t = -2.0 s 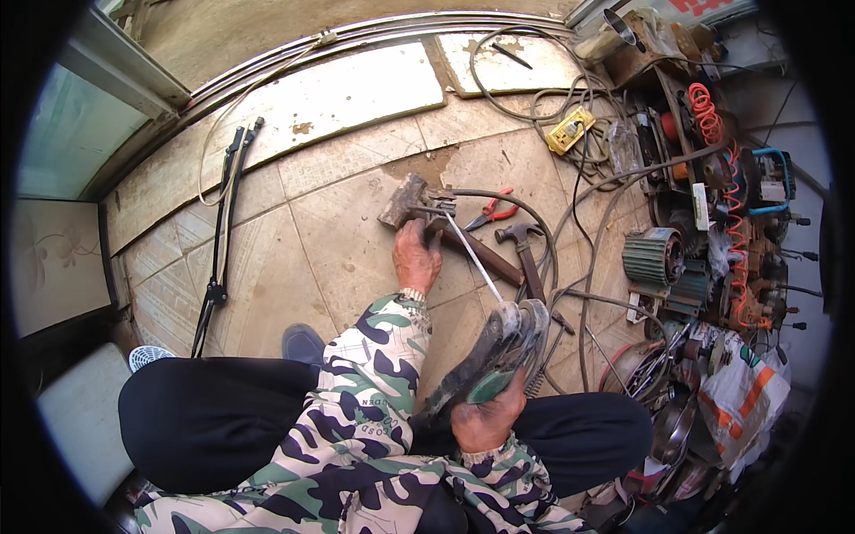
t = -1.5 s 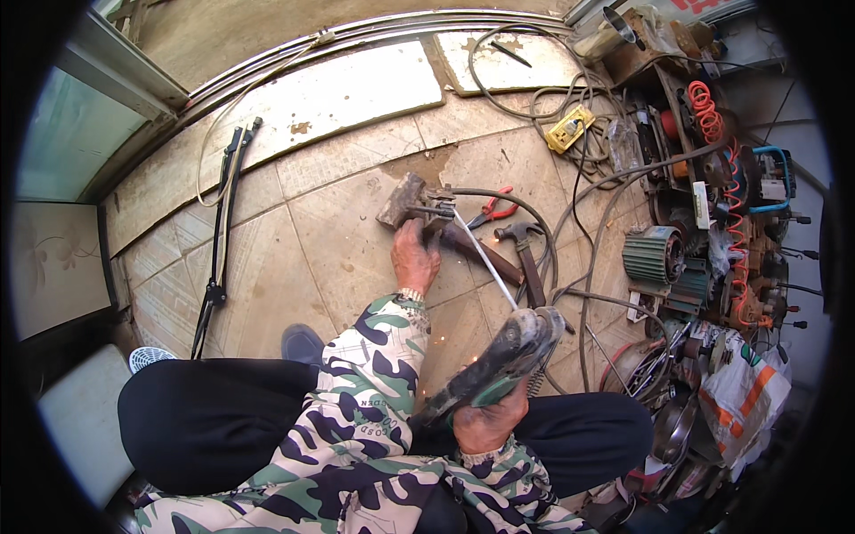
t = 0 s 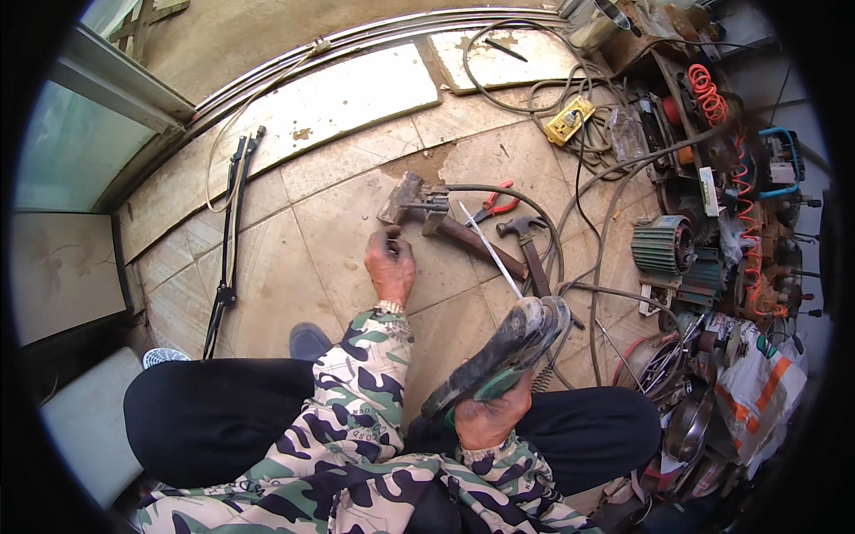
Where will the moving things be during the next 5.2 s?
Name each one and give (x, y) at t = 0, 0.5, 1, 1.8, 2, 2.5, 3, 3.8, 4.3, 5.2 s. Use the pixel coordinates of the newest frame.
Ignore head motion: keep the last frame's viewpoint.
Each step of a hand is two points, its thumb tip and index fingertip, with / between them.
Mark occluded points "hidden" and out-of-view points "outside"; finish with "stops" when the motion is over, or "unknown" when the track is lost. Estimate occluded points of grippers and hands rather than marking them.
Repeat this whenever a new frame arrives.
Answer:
black and green welding electrode holder with rod: (504, 358) (562, 397) (565, 395) (562, 398) (564, 399) (557, 374) (542, 370) (532, 366) (533, 367) (497, 349)
red-handled pliers: (490, 208) (505, 202) (499, 202) (503, 221) (506, 269) (399, 266) (452, 289) (401, 244) (406, 239) (407, 238)
left hand: (399, 239)/(394, 229) (493, 226)/(487, 207) (480, 223)/(475, 203) (490, 237)/(491, 217) (501, 275)/(491, 267) (358, 228)/(391, 238) (449, 285)/(455, 276) (398, 261)/(399, 232) (401, 253)/(400, 231) (417, 246)/(406, 246)
right hand: (463, 383)/(501, 348) (525, 381)/(534, 385) (529, 382)/(532, 389) (521, 385)/(533, 384) (522, 382)/(537, 384) (514, 367)/(520, 373) (503, 359)/(508, 372) (489, 360)/(505, 365) (490, 362)/(509, 363) (472, 378)/(495, 349)

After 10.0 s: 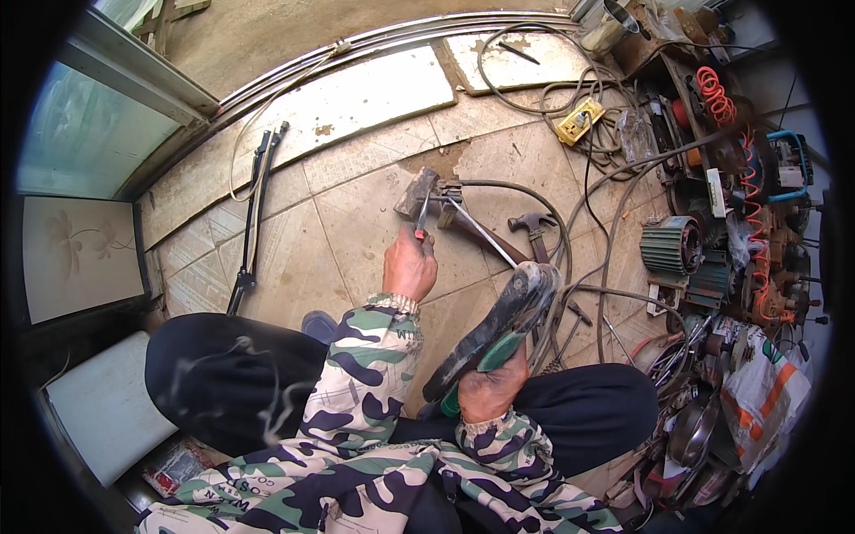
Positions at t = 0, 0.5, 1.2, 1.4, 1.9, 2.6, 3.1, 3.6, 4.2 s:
black and green welding electrode holder with rod: (500, 328) (499, 329) (499, 328) (499, 328) (499, 328) (497, 327) (478, 326) (511, 335) (510, 338)
right hand: (464, 357)/(499, 319) (467, 351)/(494, 322) (464, 357)/(497, 320) (464, 360)/(496, 320) (475, 356)/(493, 327) (461, 360)/(495, 320) (467, 359)/(484, 332) (479, 337)/(497, 337) (479, 339)/(492, 341)

